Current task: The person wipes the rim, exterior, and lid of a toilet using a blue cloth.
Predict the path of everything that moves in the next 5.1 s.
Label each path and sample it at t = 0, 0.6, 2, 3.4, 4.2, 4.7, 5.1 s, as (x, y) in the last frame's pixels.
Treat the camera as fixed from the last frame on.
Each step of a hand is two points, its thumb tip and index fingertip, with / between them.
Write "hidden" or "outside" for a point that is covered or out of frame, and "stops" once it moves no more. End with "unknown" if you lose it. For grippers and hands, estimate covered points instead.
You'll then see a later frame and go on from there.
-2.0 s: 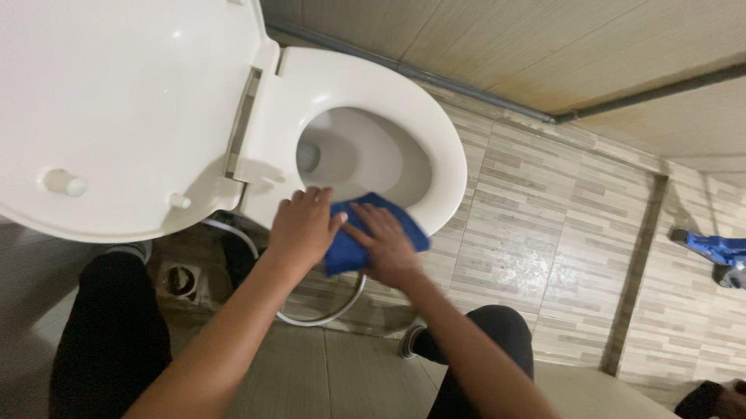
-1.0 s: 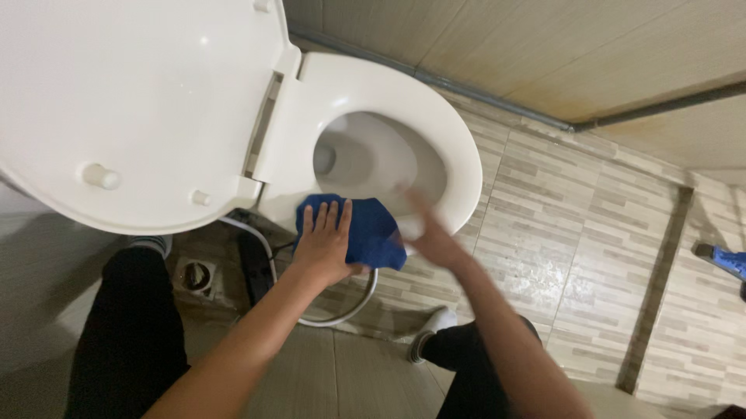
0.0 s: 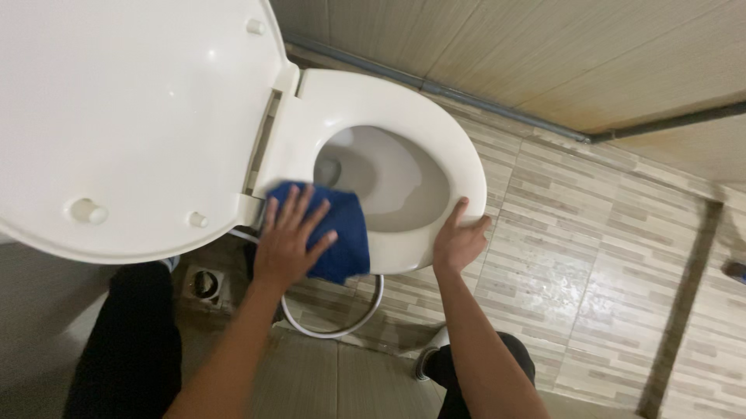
blue cloth: (321, 229) (322, 120) (307, 215) (450, 164) (440, 224) (415, 252) (444, 179)
left hand: (333, 237)/(324, 199) (340, 108)/(326, 70) (318, 218)/(311, 183) (362, 227)/(353, 211) (356, 226)/(343, 214) (354, 230)/(338, 213) (351, 233)/(337, 218)
right hand: (463, 198)/(473, 215) (466, 204)/(475, 223) (478, 204)/(493, 215) (426, 147)/(468, 104) (440, 227)/(473, 204) (415, 242)/(447, 217) (435, 158)/(477, 123)

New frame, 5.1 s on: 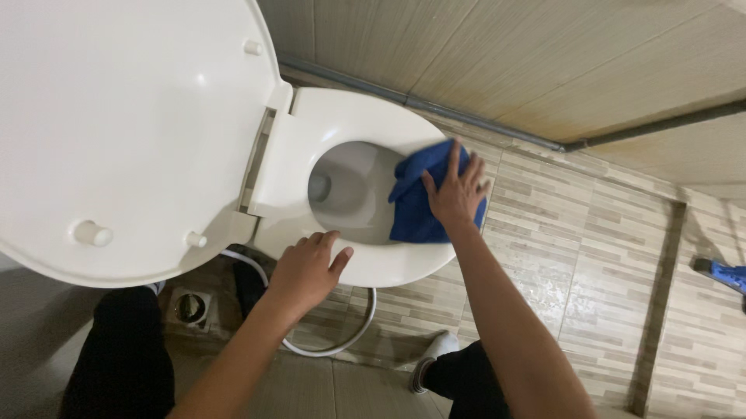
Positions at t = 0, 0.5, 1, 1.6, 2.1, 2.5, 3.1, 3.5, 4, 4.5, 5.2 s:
blue cloth: (431, 194) (430, 183) (399, 262) (346, 259) (414, 250) (357, 259) (445, 216) (359, 260) (350, 259) (438, 235) (344, 247)
left hand: (348, 252)/(333, 237) (354, 253)/(337, 238) (349, 255)/(332, 238) (310, 222)/(292, 221) (314, 240)/(293, 236) (317, 236)/(295, 223) (321, 239)/(300, 226) (308, 230)/(291, 225) (312, 212)/(297, 204) (296, 242)/(287, 224) (299, 224)/(289, 211)
right hand: (422, 174)/(460, 141) (437, 170)/(456, 143) (400, 269)/(436, 246) (316, 287)/(319, 232) (402, 288)/(409, 226) (318, 288)/(332, 227) (446, 247)/(421, 211) (317, 287)/(339, 226) (310, 287)/(318, 231) (425, 272)/(420, 219) (290, 270)/(302, 223)

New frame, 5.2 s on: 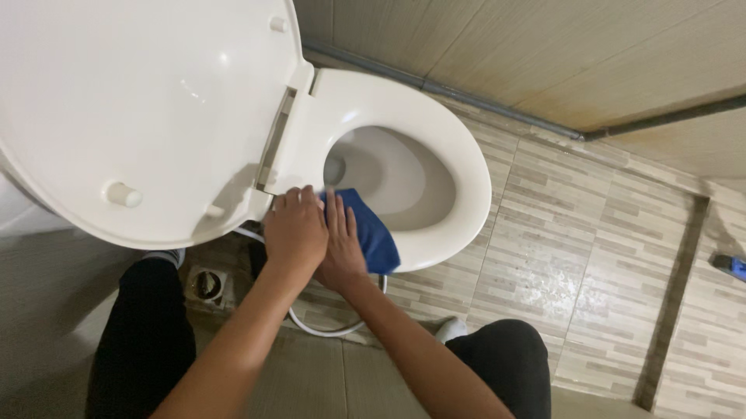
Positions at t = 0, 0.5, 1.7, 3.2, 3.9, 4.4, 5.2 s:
blue cloth: (361, 230) (428, 245) (384, 251) (418, 224) (401, 108) (356, 110) (425, 215)
left hand: (320, 204)/(309, 191) (401, 278)/(413, 245) (416, 275)/(400, 232) (477, 239)/(482, 203) (415, 80)/(399, 65) (369, 120)/(361, 68) (418, 224)/(401, 197)
right hand: (306, 251)/(320, 204) (409, 296)/(421, 223) (445, 245)/(449, 227) (531, 174)/(502, 167) (468, 208)/(493, 213) (465, 211)/(491, 215) (453, 241)/(431, 221)

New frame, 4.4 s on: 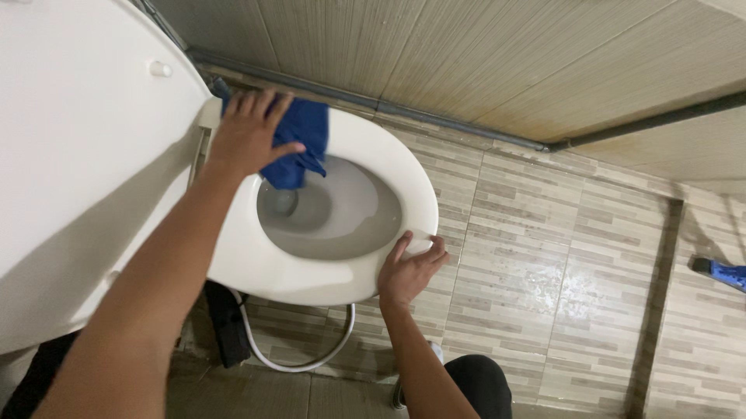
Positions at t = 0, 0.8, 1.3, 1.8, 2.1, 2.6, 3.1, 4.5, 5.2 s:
blue cloth: (286, 137) (346, 248) (315, 273) (282, 266) (268, 255) (351, 277) (215, 235) (367, 201) (242, 204)
white toilet lid: (84, 163) (84, 163) (84, 163) (84, 163) (84, 163) (84, 163) (32, 132) (306, 191) (306, 191)
left hand: (301, 146)/(286, 95) (319, 267)/(314, 234) (256, 256)/(250, 248) (236, 274)/(225, 253) (255, 283)/(235, 257) (261, 271)/(240, 250) outside (267, 238)/(252, 212) (256, 248)/(225, 220)
right hand: (408, 234)/(436, 235) (383, 271)/(369, 247) (329, 317)/(312, 280) (259, 300)/(274, 246) (251, 287)/(258, 238) (342, 294)/(351, 269) (214, 216)/(223, 207) (352, 222)/(363, 191) (243, 238)/(229, 203)

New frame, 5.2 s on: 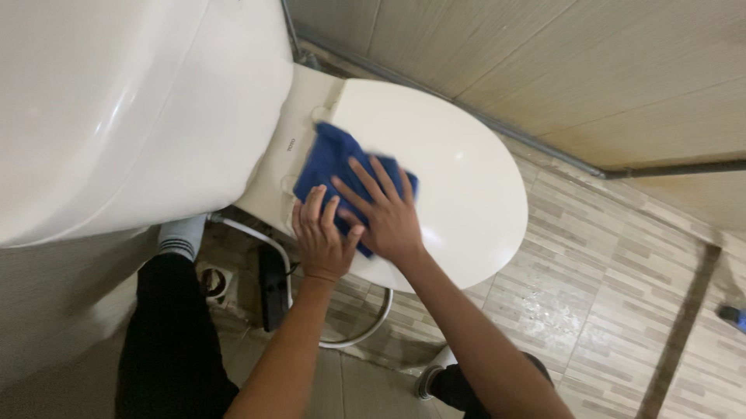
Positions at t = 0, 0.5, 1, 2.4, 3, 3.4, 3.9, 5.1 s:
blue cloth: (350, 184) (471, 147) (388, 203) (260, 173) (306, 97) (285, 178) (370, 177) (330, 169)
left hand: (361, 227)/(335, 197) (364, 217)/(343, 196) (357, 222)/(337, 212) (125, 197)/(86, 147) (238, 235)/(255, 232) (209, 225)/(235, 229) (253, 203)/(275, 204) (290, 200)/(286, 200)
right hand: (344, 217)/(338, 181) (449, 141)/(470, 120) (374, 232)/(378, 201) (264, 151)/(241, 156) (288, 133)/(309, 120) (278, 227)/(278, 198) (358, 183)/(373, 180) (315, 200)/(309, 169)

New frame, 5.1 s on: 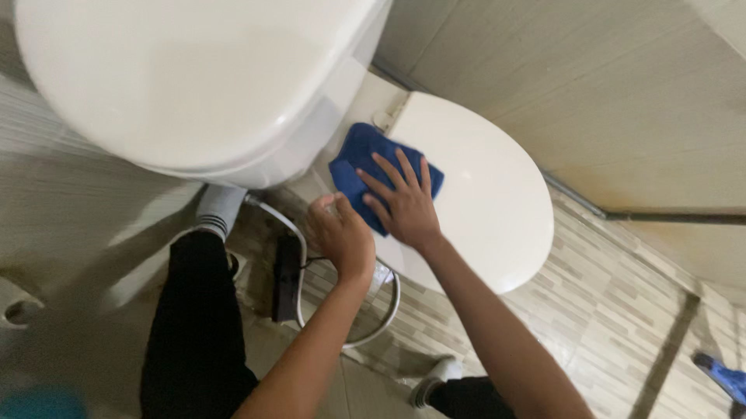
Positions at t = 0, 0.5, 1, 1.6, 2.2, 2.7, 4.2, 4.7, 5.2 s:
blue cloth: (380, 172) (391, 204) (407, 145) (374, 206) (380, 197) (378, 190) (497, 227) (408, 235) (438, 234)
left hand: (342, 196)/(333, 196) (417, 249)/(410, 203) (432, 181)/(423, 138) (393, 247)/(389, 205) (395, 242)/(397, 200) (393, 228)/(389, 186) (433, 233)/(425, 212) (425, 238)/(421, 214) (470, 265)/(466, 217)
right hand: (363, 199)/(359, 170) (483, 218)/(497, 203) (471, 223)/(491, 208) (475, 223)/(494, 207) (476, 217)/(495, 203) (475, 219)/(491, 203) (477, 237)/(487, 216) (418, 269)/(414, 255) (541, 238)/(528, 238)

